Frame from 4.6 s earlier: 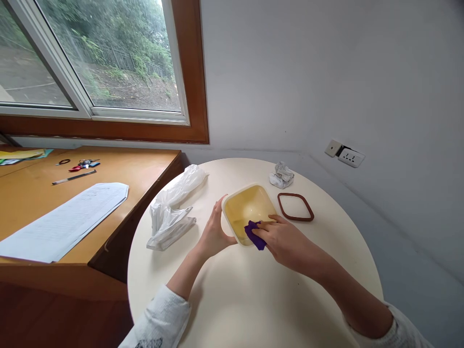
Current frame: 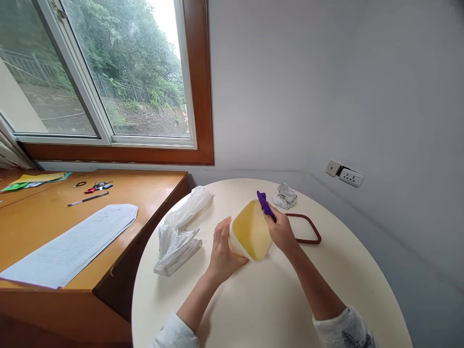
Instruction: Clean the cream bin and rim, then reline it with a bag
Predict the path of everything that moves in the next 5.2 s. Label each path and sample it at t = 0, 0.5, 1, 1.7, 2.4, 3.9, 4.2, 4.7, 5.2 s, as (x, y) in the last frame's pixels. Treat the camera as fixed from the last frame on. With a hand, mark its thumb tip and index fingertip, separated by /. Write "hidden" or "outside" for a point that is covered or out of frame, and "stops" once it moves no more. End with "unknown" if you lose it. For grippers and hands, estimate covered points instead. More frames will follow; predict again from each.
cream plastic bin: (250, 231) (249, 225) (242, 221) (234, 221) (240, 221) (246, 219) (243, 213) stops
purple cloth: (265, 206) (229, 214) (238, 254) (283, 228) (279, 235) (305, 228) (293, 237) (289, 237) (289, 241)
left hand: (249, 254)/(230, 220) (244, 250)/(228, 218) (240, 243)/(222, 217) (241, 242)/(218, 218) (243, 242)/(219, 215) (233, 234)/(221, 217) (230, 232)/(222, 221) (228, 234)/(226, 236) (241, 244)/(245, 247)
right hand: (264, 212)/(258, 200) (235, 227)/(222, 212) (246, 251)/(234, 259) (292, 225)/(283, 219) (283, 232)/(279, 224) (304, 229)/(302, 223) (291, 240)/(290, 231) (293, 235)/(288, 232) (292, 240)/(292, 238)

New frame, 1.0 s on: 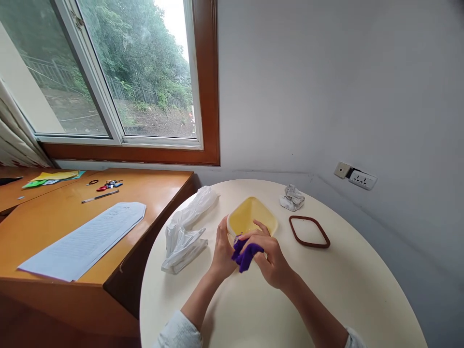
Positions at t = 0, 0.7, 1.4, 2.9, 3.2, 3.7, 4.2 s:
purple cloth: (246, 254) (291, 230) (287, 237) (314, 231) (300, 240) (297, 240) (296, 244)
left hand: (247, 244)/(229, 217) (248, 242)/(225, 217) (250, 242)/(226, 215) (240, 234)/(228, 216) (237, 232)/(228, 221) (235, 235)/(233, 236) (248, 245)/(252, 248)
right hand: (254, 252)/(242, 260) (301, 227)/(291, 221) (290, 234)/(287, 226) (313, 232)/(311, 225) (299, 243)/(297, 234) (301, 237)/(296, 234) (299, 243)/(300, 241)

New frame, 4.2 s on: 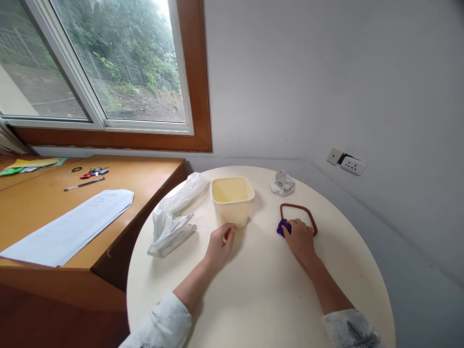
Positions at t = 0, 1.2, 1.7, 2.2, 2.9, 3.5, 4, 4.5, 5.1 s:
purple cloth: (283, 227) (265, 234) (248, 251) (243, 260) (244, 264) (245, 255) (242, 259) (237, 270) (241, 266)
brown square bin rim: (298, 218) (274, 211) (255, 220) (250, 228) (242, 231) (253, 228) (252, 230) (244, 237) (245, 240)
left hand: (233, 229)/(237, 232) (239, 228)/(239, 230) (236, 226)/(244, 227) (234, 225)/(238, 234) (228, 218)/(230, 229) (239, 230)/(240, 216) (235, 226)/(238, 218) (232, 222)/(236, 221) (231, 222)/(232, 217)
right hand: (286, 226)/(286, 224) (268, 232)/(268, 228) (249, 252)/(248, 246) (243, 261)/(243, 255) (244, 261)/(241, 259) (246, 252)/(246, 252) (243, 257)/(241, 256) (235, 273)/(237, 268) (239, 266)/(244, 264)

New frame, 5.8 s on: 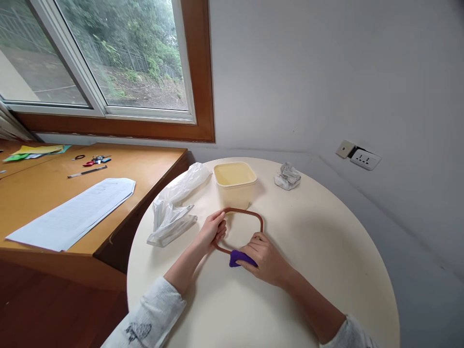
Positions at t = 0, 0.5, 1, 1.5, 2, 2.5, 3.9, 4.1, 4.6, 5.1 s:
purple cloth: (241, 259) (247, 254) (261, 240) (260, 236) (253, 241) (252, 234) (265, 234) (274, 229) (273, 224) (259, 233)
brown square bin rim: (239, 231) (234, 229) (234, 241) (236, 248) (242, 272) (245, 271) (241, 244) (239, 237) (244, 245) (245, 249)
left hand: (227, 213)/(232, 210) (223, 211)/(226, 212) (228, 216)/(230, 218) (232, 220)/(232, 225) (243, 231)/(249, 239) (245, 228)/(246, 240) (231, 213)/(232, 225) (226, 211)/(229, 222) (233, 221)/(235, 219) (247, 229)/(248, 228)
right hand: (239, 260)/(240, 255) (246, 255)/(246, 250) (266, 237)/(256, 241) (269, 233)/(253, 234) (259, 239)/(245, 239) (260, 240)/(248, 227) (266, 233)/(258, 228) (279, 228)/(270, 219) (277, 223)/(274, 212) (258, 237)/(257, 221)

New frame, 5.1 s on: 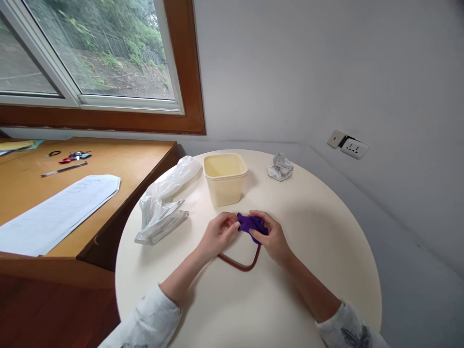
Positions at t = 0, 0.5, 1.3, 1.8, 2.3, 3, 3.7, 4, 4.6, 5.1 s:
purple cloth: (252, 225) (242, 230) (244, 231) (245, 233) (245, 235) (243, 233) (243, 235) (253, 228) (303, 210) (301, 211)
left hand: (239, 222)/(240, 222) (239, 223)/(235, 217) (238, 223)/(232, 220) (239, 227)/(237, 227) (241, 228)/(244, 229) (238, 222)/(243, 227) (241, 229)/(243, 221) (234, 217)/(236, 216) (230, 212)/(233, 215) (221, 211)/(224, 215)
right hand: (250, 229)/(250, 214) (248, 229)/(248, 212) (249, 231)/(248, 220) (248, 233)/(245, 223) (250, 235)/(246, 232) (246, 234)/(247, 232) (245, 232)/(245, 225) (257, 220)/(262, 227) (306, 205)/(307, 203) (305, 205)/(303, 200)

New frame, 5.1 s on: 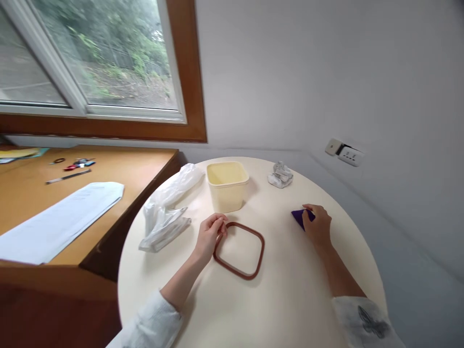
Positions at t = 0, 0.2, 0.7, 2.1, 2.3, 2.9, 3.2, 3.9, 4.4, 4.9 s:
purple cloth: (302, 217) (311, 223) stops
white plastic bag: (165, 206) (165, 206) (161, 203) (209, 231) (244, 247) (251, 230) (252, 232) (234, 225) (230, 224) (226, 223)
left hand: (224, 218)/(227, 222) (198, 210)/(204, 212) (183, 214)/(161, 198) (193, 220)/(206, 209) (214, 253)/(241, 236) (239, 248)/(231, 210) (234, 241)/(246, 230) (219, 236)/(225, 236) (217, 231)/(217, 236) (215, 231)/(216, 234)
right hand: (306, 212)/(303, 207) (283, 217)/(279, 215) (276, 221)/(271, 220) (260, 230)/(256, 218) (247, 244)/(245, 227) unknown

